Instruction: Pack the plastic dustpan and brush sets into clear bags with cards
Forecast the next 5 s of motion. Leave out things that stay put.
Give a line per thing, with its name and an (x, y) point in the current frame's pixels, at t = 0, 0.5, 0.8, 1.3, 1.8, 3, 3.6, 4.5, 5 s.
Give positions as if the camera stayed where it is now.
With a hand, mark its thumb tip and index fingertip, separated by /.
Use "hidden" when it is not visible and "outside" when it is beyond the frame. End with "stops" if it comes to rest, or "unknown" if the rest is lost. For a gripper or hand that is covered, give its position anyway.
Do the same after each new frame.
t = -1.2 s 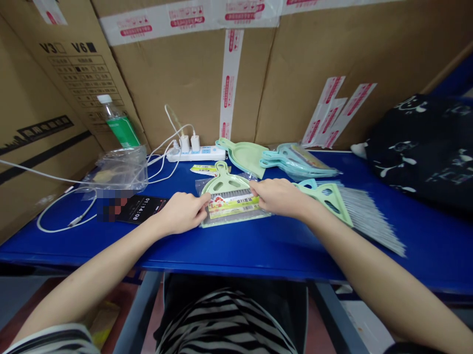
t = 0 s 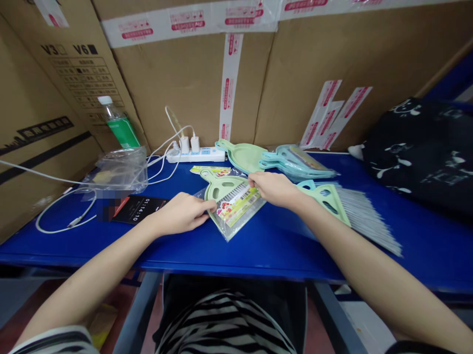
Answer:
bagged green dustpan and brush set: (232, 200) (232, 201) (232, 203) (236, 198) (235, 194) (272, 156) (281, 125) (295, 152) (298, 150)
left hand: (206, 215)/(207, 217) (207, 212)/(208, 217) (216, 220)/(212, 222) (210, 213)/(210, 217) (226, 222)/(218, 224) (222, 216)/(228, 212) stops
right hand: (260, 186)/(250, 189) (257, 186)/(250, 183) (245, 197)/(244, 199) (222, 230)/(231, 221) (229, 229)/(228, 224) (291, 154)/(300, 158) (307, 129)/(318, 136) (299, 165)/(312, 165) (274, 166)/(267, 150)

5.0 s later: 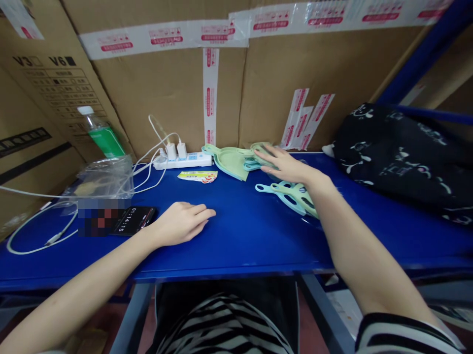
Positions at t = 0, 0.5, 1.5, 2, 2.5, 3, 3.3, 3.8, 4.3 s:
green dustpan: (232, 161) (232, 161) (232, 161) (232, 161) (238, 161) (238, 161) (232, 163) (230, 205) (233, 222)
green brush with grey bristles: (307, 201) (307, 201) (307, 201) (308, 203) (304, 204) (290, 209) (295, 210) (271, 208) (244, 212)
left hand: (207, 219)/(213, 216) (205, 215)/(211, 211) (207, 216)/(207, 216) (209, 206)/(214, 203) (225, 171)/(227, 173) (226, 169)/(230, 173) (225, 174)/(223, 179) (218, 225)/(226, 231) (215, 224)/(213, 228)
right hand: (257, 169)/(250, 153) (259, 166)/(252, 151) (256, 180)/(250, 170) (278, 196)/(273, 188) (268, 186)/(265, 187) (249, 194)/(245, 195) (250, 197)/(248, 196) (234, 191)/(233, 186) (225, 203)/(220, 197)

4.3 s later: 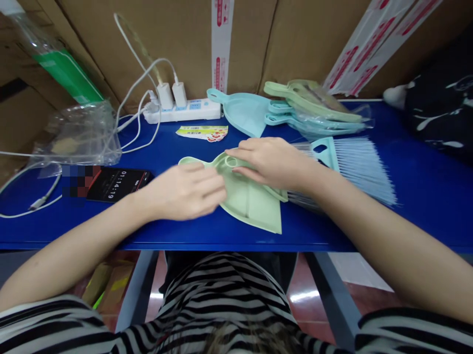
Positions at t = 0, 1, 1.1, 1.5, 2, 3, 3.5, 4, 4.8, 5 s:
green dustpan: (248, 195) (249, 193) (249, 193) (249, 192) (248, 190) (243, 190) stops
green brush with grey bristles: (285, 189) (264, 194) (263, 194) (254, 194) (247, 192) (241, 189) (238, 189) stops
left hand: (221, 195)/(217, 199) (207, 167)/(211, 161) (205, 164)/(207, 163) (207, 161)/(213, 168) (211, 165)/(214, 164) (206, 164)/(209, 164) (211, 168)/(212, 171) (209, 170)/(211, 173) (208, 173)/(207, 176) (208, 174)/(207, 177)
right hand: (234, 168)/(227, 160) (230, 179)/(214, 163) (232, 181)/(214, 163) (225, 182)/(206, 163) (226, 176)/(209, 155) (231, 178)/(213, 161) (229, 180)/(211, 161) (228, 182)/(210, 163) (228, 184)/(210, 161) (228, 168)/(208, 139)

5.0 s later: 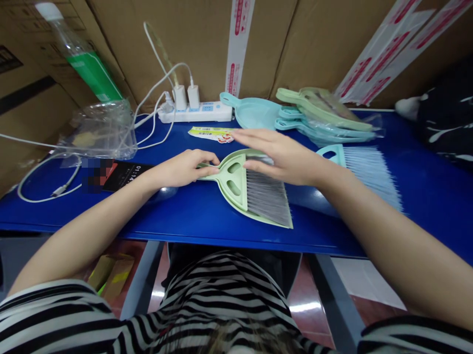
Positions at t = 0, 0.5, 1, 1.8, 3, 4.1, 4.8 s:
yellow printed card: (211, 134) (211, 134) (211, 134) (211, 134) (211, 134) (264, 170) (259, 179)
right hand: (241, 167)/(223, 139) (251, 136)/(232, 95) (239, 158)/(222, 127) (237, 163)/(229, 151) (235, 146)/(229, 148) (256, 172)/(241, 171) (252, 197)/(245, 163)

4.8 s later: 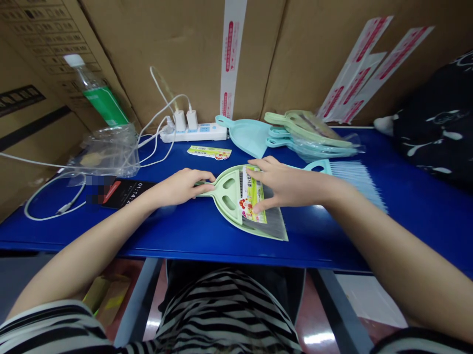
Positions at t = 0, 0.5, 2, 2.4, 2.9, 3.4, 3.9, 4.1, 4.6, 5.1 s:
clear plastic bag: (109, 152) (109, 152) (109, 152) (109, 152) (109, 152) (103, 153) (100, 155) (99, 156) (118, 150) (151, 161)
left hand: (215, 188)/(212, 192) (215, 188)/(212, 193) (215, 188)/(212, 192) (214, 187)/(211, 191) (203, 171)/(204, 175) (148, 155)/(147, 153) unknown
right hand: (247, 212)/(240, 179) (253, 216)/(238, 175) (252, 205)/(240, 166) (248, 194)/(237, 166) (246, 173)/(238, 166) (249, 165)/(241, 169) (252, 164)/(242, 169) (251, 165)/(242, 170) (252, 165)/(240, 170) (253, 162)/(242, 165)

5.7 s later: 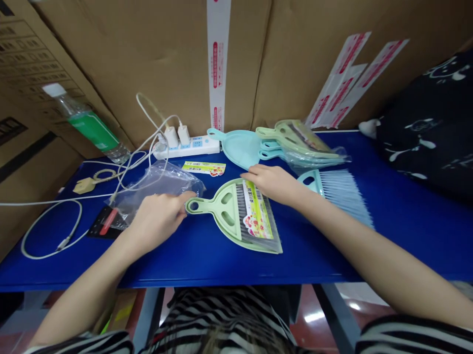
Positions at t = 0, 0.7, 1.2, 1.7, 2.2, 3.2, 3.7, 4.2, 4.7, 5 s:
green dustpan: (242, 213) (244, 213) (245, 212) (242, 208) (240, 212) (243, 209) (239, 215) (234, 215) (231, 211) (234, 199)
green brush with grey bristles: (239, 211) (239, 211) (240, 210) (239, 206) (237, 210) (240, 206) (235, 212) (230, 213) (227, 209) (230, 199)
yellow printed card: (256, 210) (262, 211) (269, 212) (268, 208) (268, 213) (273, 211) (268, 216) (256, 218) (253, 213) (253, 199)
clear plastic bag: (157, 193) (170, 195) (163, 207) (162, 225) (170, 210) (178, 210) (188, 217) (189, 217) (191, 217) (189, 213)
left hand: (182, 208)/(191, 200) (196, 217)/(198, 203) (191, 220)/(200, 205) (187, 208)/(191, 195) (176, 197)/(186, 195) (155, 187)/(161, 179) (183, 197)/(187, 186) (186, 197)/(186, 187) (183, 195)/(187, 186) (182, 196)/(188, 185)
right hand: (254, 179)/(245, 183) (256, 181)/(246, 183) (252, 181)/(243, 183) (254, 182)/(244, 182) (258, 185)/(247, 188) (259, 179)/(253, 187) (253, 181)/(252, 186) (246, 182)/(250, 189) (249, 181)/(241, 179) (247, 181)/(238, 172)

